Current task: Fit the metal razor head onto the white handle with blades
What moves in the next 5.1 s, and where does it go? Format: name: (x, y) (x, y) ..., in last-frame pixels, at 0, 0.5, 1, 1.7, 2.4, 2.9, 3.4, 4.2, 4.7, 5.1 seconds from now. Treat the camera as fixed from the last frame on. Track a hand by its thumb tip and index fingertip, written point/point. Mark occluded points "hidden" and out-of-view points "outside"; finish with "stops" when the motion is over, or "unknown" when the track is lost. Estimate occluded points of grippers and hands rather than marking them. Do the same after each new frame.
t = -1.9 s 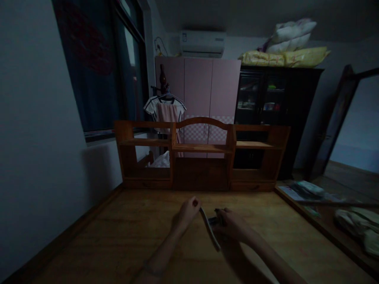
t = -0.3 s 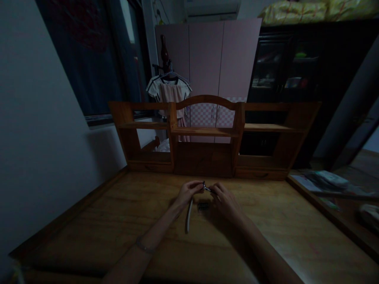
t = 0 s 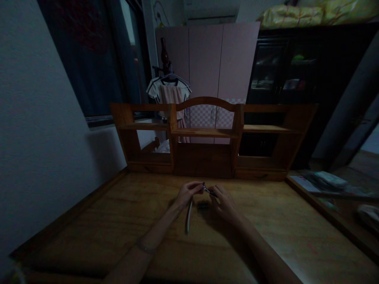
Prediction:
white toothbrush: (188, 215) (188, 215) (188, 215) (188, 215) (188, 215) (188, 215) (189, 214) (190, 212) (192, 208) (196, 197)
metal razor handle: (211, 192) (215, 194) (214, 194) (214, 194) (215, 192) (229, 185) (231, 186) (228, 187) (229, 186) (227, 184)
dark razor blade cartridge: (204, 186) (205, 190) (205, 191) (206, 189) (205, 188) (203, 192) (205, 206) (202, 205) stops
left hand: (202, 186)/(203, 184) (205, 189)/(207, 189) (205, 190)/(207, 190) (204, 188)/(207, 189) (205, 189)/(206, 189) (204, 192)/(203, 193) (205, 211)/(204, 208) (200, 210)/(193, 202) (195, 207)/(191, 209) unknown

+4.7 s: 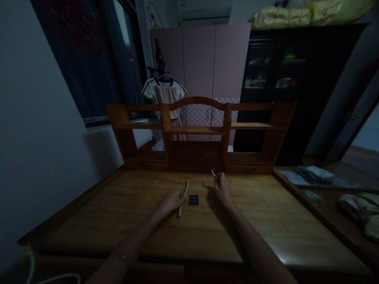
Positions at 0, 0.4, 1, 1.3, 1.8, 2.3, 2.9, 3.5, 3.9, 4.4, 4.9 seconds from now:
white toothbrush: (183, 199) (186, 189) (191, 174) stops
metal razor handle: (217, 178) (214, 176) (208, 177) stops
right hand: (217, 181)/(216, 177) (215, 177)/(213, 176) (209, 181)/(208, 181) (209, 180)/(208, 182) (210, 178)/(208, 186) unknown

